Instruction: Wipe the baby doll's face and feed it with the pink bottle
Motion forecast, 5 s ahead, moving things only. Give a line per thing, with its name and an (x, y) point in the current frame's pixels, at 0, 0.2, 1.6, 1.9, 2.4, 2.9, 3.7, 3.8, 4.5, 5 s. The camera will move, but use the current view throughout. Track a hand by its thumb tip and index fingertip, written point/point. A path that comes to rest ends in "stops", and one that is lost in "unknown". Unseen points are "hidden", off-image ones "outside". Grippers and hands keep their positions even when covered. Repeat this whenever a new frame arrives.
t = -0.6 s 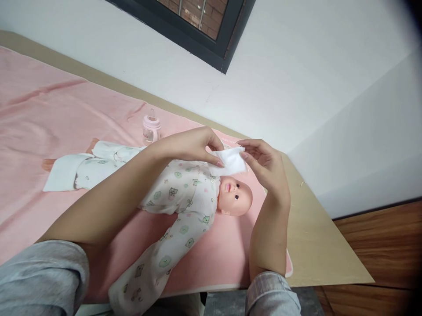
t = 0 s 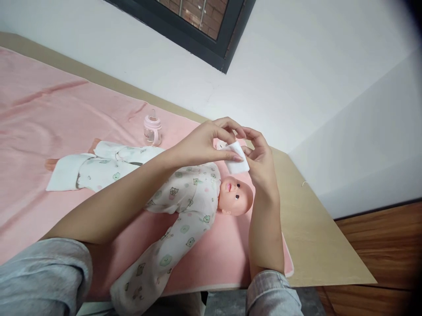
white wipe: (237, 158) (239, 144) (223, 189) (222, 189) (222, 181) (228, 179) (233, 179) (233, 179) (231, 183) (228, 188)
left hand: (246, 160)/(245, 157) (244, 140)/(239, 141) (224, 187)/(222, 187) (221, 187)/(220, 186) (219, 179)/(219, 179) (223, 177)/(227, 181) (224, 176)/(234, 184) (224, 176)/(234, 184) (223, 178)/(233, 184) (225, 184)/(232, 188)
right hand: (235, 149)/(238, 129) (239, 148)/(244, 129) (232, 166)/(233, 161) (232, 167)/(234, 161) (232, 165)/(233, 162) stops

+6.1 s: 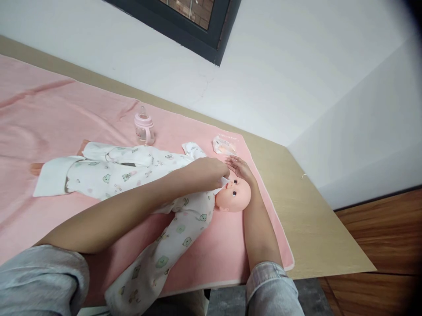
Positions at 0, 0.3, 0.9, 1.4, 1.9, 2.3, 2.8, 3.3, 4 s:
white wipe: (222, 183) (221, 181) (223, 176) (228, 174) (231, 172) (232, 176) (232, 177) (231, 170) (211, 148)
left hand: (215, 182)/(214, 185) (214, 180)/(215, 183) (218, 176)/(219, 178) (220, 173)/(223, 180) (218, 173)/(228, 179) (218, 175)/(228, 182) (218, 177)/(228, 184) (221, 171)/(228, 176) (208, 143)/(210, 146)
right hand: (231, 159)/(231, 157) (231, 159)/(231, 157) (231, 160)/(232, 157) (231, 160)/(231, 157) (231, 160)/(231, 157) (231, 160)/(232, 157) (231, 160)/(231, 157) (232, 159)/(233, 156) (224, 159)/(215, 155)

